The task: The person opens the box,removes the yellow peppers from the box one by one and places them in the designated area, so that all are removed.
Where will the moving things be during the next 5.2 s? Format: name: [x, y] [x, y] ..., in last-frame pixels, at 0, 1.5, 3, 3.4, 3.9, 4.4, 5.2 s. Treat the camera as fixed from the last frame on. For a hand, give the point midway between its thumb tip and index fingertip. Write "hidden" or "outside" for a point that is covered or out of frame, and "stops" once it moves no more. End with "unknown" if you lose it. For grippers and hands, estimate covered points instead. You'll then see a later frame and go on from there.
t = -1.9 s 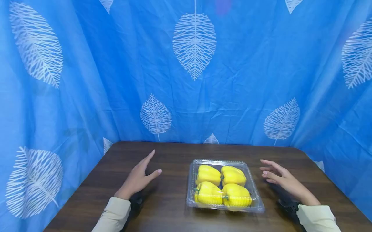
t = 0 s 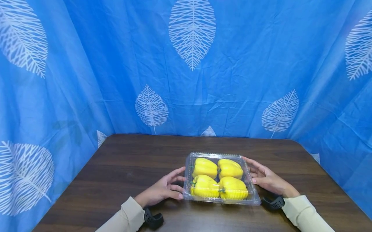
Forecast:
clear plastic clamshell box: [220, 179] [220, 179] [221, 177] [221, 175] [220, 171] [219, 167] [219, 165]
left hand: [186, 181] [185, 181] [189, 165] [188, 160] [188, 155] [188, 149] [188, 145]

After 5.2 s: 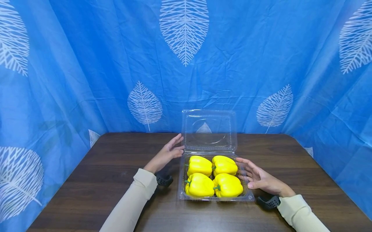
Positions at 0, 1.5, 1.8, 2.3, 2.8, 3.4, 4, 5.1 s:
left hand: [183, 143] [181, 146] [184, 148] [191, 158] [199, 176] [198, 182] [197, 183] [199, 181]

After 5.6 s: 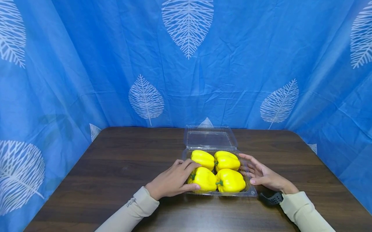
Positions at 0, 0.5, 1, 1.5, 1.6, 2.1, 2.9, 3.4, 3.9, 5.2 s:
yellow bell pepper: [203, 179] [203, 179] [203, 178] [202, 177] [201, 177] [201, 175] [196, 164] [183, 154] [171, 147] [169, 154]
left hand: [202, 177] [201, 179] [203, 175] [202, 173] [201, 172] [199, 170] [191, 159] [177, 149] [165, 144] [163, 151]

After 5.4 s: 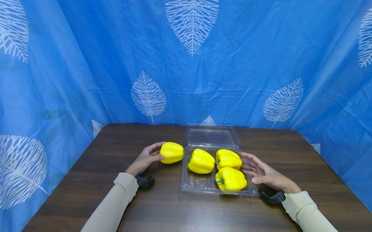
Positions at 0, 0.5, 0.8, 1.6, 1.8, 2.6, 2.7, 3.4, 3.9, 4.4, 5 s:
yellow bell pepper: [171, 153] [173, 155] [174, 156] [180, 154] stops
left hand: [166, 150] [168, 152] [169, 152] [170, 151] [170, 150] [171, 148] [173, 149] [184, 153] [190, 155] [196, 156] [199, 158]

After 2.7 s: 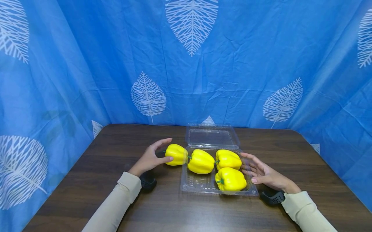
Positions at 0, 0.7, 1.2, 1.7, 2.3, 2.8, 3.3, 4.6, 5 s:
yellow bell pepper: [201, 162] [201, 162] [201, 162] [201, 162] [201, 162] [202, 162] [202, 161] [201, 154] [199, 152]
left hand: [173, 149] [184, 154] [190, 155] [195, 156] [198, 158] [199, 159] [200, 159] [198, 152] [194, 148]

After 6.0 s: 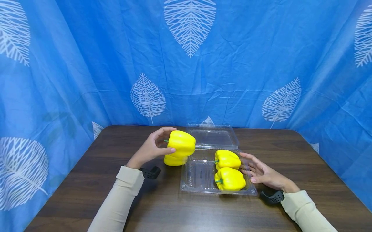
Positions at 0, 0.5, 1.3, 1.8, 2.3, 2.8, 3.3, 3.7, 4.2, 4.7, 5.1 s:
yellow bell pepper: [181, 144] [173, 142] [154, 139] [149, 142] [148, 147] [149, 150] [151, 154] stops
left hand: [176, 140] [167, 137] [148, 135] [143, 139] [143, 143] [145, 147] [147, 150] [147, 150] [147, 149] [148, 148] [148, 145]

